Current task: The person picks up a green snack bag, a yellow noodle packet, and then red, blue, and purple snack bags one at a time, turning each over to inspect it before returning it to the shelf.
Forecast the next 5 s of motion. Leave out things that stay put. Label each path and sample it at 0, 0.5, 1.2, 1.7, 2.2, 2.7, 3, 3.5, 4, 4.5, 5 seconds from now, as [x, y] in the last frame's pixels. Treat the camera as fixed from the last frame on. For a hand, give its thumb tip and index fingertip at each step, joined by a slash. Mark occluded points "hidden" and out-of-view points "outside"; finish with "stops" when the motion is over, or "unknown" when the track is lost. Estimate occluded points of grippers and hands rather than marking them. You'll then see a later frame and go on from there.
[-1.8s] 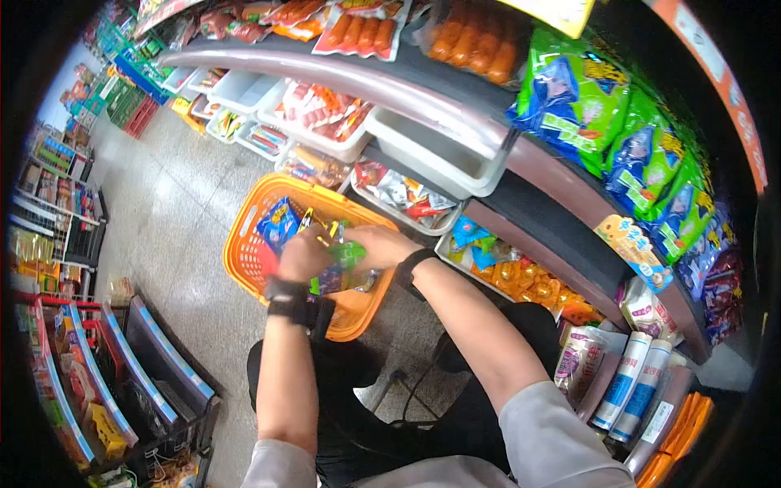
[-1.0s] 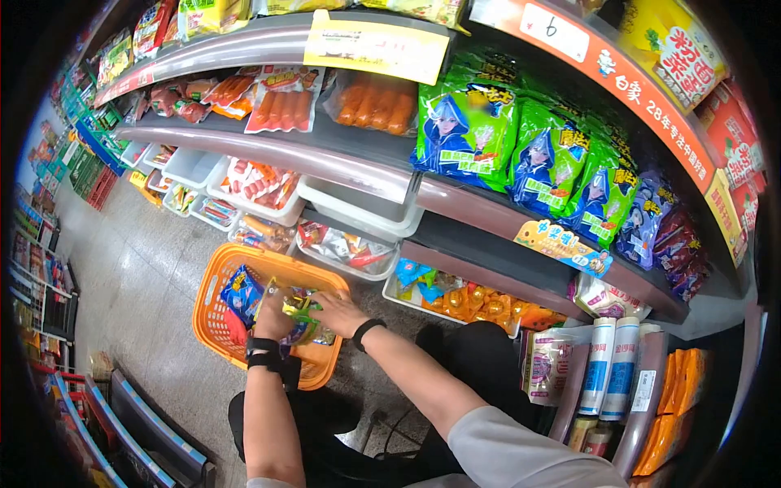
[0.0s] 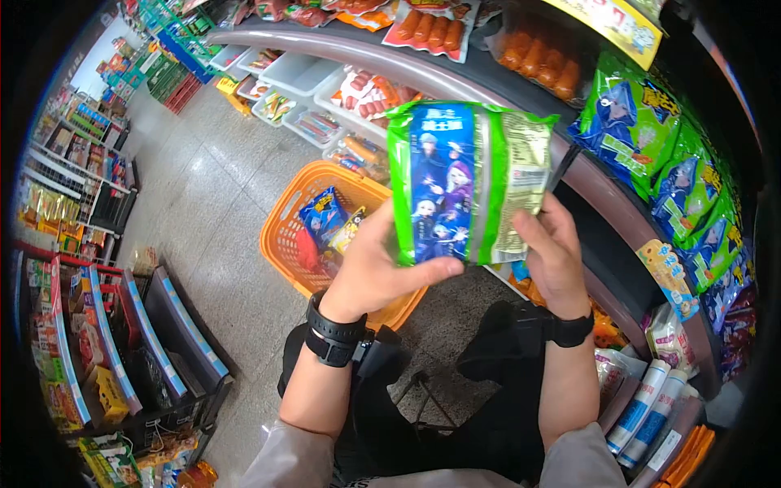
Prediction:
green snack bag: [469, 183] [472, 187] [469, 188] [480, 180] [448, 195] [443, 198] [430, 189] [425, 188] [433, 193] [455, 193] [531, 170]
left hand: [463, 272]/[446, 198] [455, 281]/[444, 203] [450, 267]/[437, 198] [467, 262]/[445, 173] [434, 223]/[436, 191] [412, 226]/[416, 190] [400, 222]/[405, 182] [392, 222]/[399, 182] [397, 226]/[406, 187] [429, 229]/[434, 197] [488, 239]/[472, 170]
right hand: [517, 214]/[503, 185] [523, 220]/[507, 184] [510, 236]/[501, 203] [477, 224]/[495, 182] [526, 199]/[543, 165] [573, 161]/[593, 128] [584, 144]/[599, 116] [578, 147]/[603, 138] [594, 135]/[604, 127] [561, 180]/[565, 162] [559, 199]/[566, 160]

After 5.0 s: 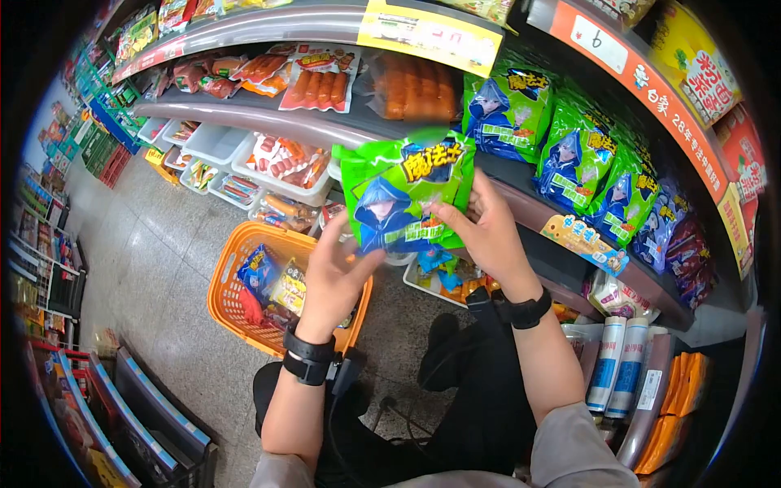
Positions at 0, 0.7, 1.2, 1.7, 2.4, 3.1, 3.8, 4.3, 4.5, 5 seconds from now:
green snack bag: [406, 195] [505, 110] [498, 120] stops
green snack bag: hidden hidden [368, 294] [329, 280] [325, 275] [342, 247] [344, 241] stops
left hand: [385, 260]/[361, 207] [465, 134]/[457, 100] [402, 144]/[395, 105] [340, 321]/[333, 294] [308, 289]/[299, 278] [346, 274]/[335, 249] [345, 271]/[337, 234] stops
right hand: [431, 212]/[435, 178] [532, 125]/[547, 123] [527, 140]/[552, 127] [346, 295]/[339, 289] [338, 262]/[342, 253] [375, 240]/[366, 227] [402, 208]/[372, 216] stops

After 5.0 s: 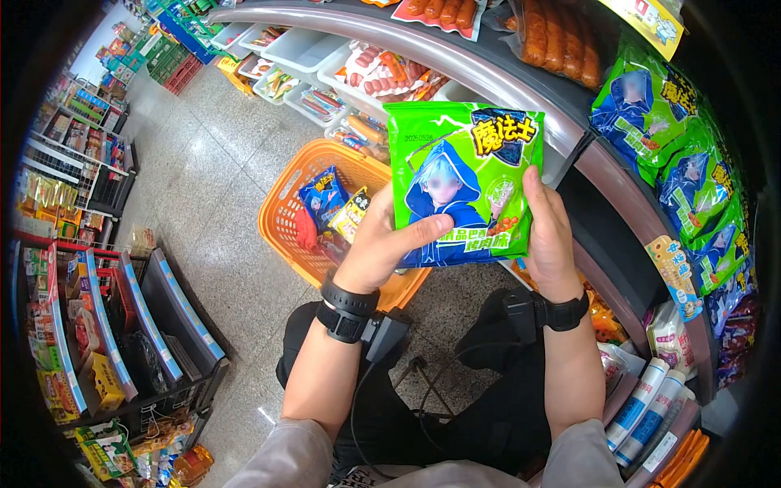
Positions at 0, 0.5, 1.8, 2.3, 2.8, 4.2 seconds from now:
green snack bag: [464, 184] [490, 165] [445, 173] [464, 167] [441, 153] [650, 111]
right hand: [535, 168]/[492, 169] [552, 160]/[517, 156] [508, 180]/[499, 163] [472, 199]/[487, 190] [498, 186]/[530, 137] [668, 171]/[684, 153]

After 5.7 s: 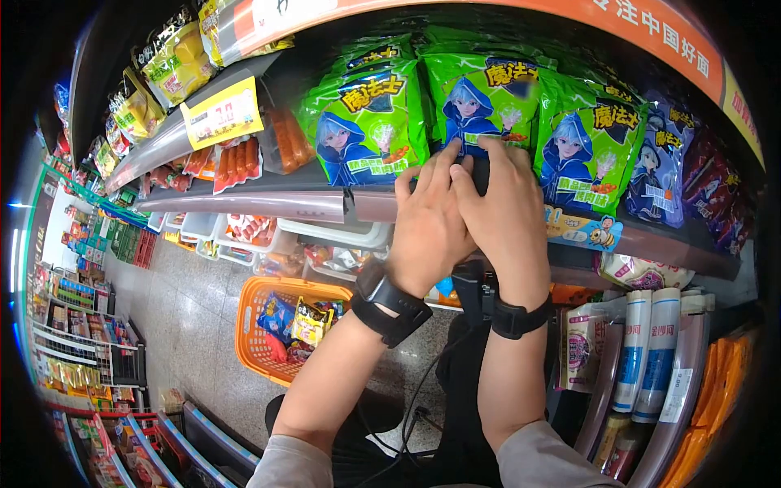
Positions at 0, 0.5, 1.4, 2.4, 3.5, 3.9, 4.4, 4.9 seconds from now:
green snack bag: hidden hidden hidden [327, 322] [290, 300] [313, 292] [309, 292] [271, 266]
left hand: [478, 205]/[465, 157] [388, 247]/[394, 210] [318, 340]/[327, 333] [310, 344]/[316, 328] [262, 304]/[278, 289] [286, 309]/[289, 290] [258, 302]/[266, 298] [233, 305]/[240, 300]
right hand: [466, 168]/[489, 144] [432, 178]/[443, 168] [332, 322]/[339, 316] [322, 313]/[329, 312] [306, 242]/[304, 256] [327, 231]/[338, 248] [333, 229]/[341, 243] [308, 255]/[311, 253]

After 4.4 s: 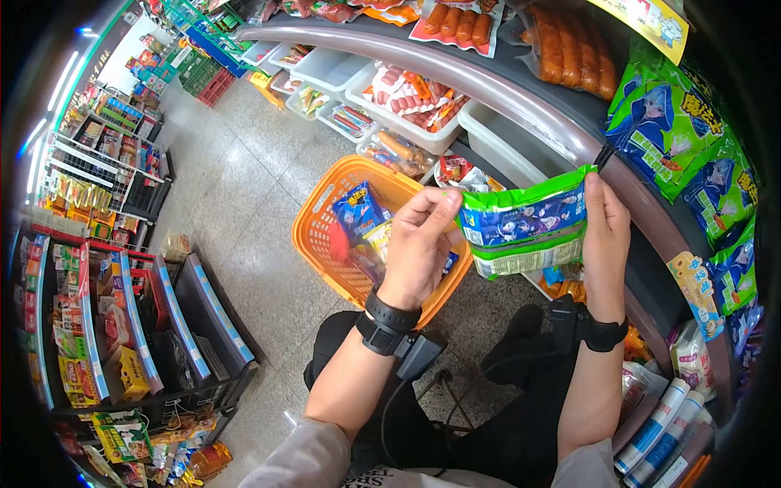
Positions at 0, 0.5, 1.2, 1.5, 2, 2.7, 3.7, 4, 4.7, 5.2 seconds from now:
green snack bag: [527, 224] [503, 165] [510, 202] [511, 199] [510, 198] [517, 189] [529, 157] [707, 169] [724, 191] [714, 212]
left hand: [450, 199]/[460, 199] [400, 182]/[415, 181] [478, 235]/[481, 185] [476, 222]/[481, 184] [472, 221]/[480, 188] [482, 231]/[456, 179] [493, 206]/[479, 167] [686, 244]/[692, 180] [701, 266]/[714, 210] [408, 197]/[411, 184]
right hand: [592, 178]/[573, 192] [567, 187]/[549, 182] [580, 182]/[555, 173] [580, 184]/[555, 174] [580, 185]/[556, 169] [561, 191]/[554, 172] [610, 193]/[622, 181] [744, 235]/[747, 233] [726, 239]/[732, 236] [550, 194]/[553, 194]

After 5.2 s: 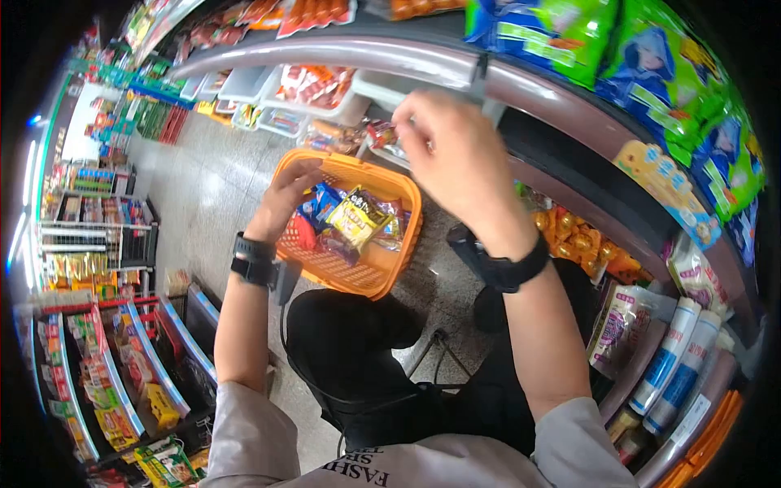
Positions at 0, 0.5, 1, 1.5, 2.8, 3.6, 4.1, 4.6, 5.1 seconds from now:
yellow noodle packet: [355, 217] [374, 224] [367, 224] [313, 177] [534, 222] [547, 215] [544, 202] [534, 220] [486, 236]
left hand: [316, 176]/[322, 163] [350, 231]/[347, 218] [349, 215]/[348, 213] [271, 190]/[272, 178] [428, 214]/[451, 230] [418, 222]/[457, 210] [403, 202]/[437, 187] [464, 256]/[464, 181] [345, 197]/[434, 184]
right hand: [411, 127]/[413, 126] [369, 222]/[375, 223] [361, 220]/[387, 200] [345, 173]/[369, 142] [628, 255]/[616, 244] [620, 244]/[608, 229] [610, 247]/[588, 231] [526, 273]/[531, 264] [538, 262]/[569, 222]

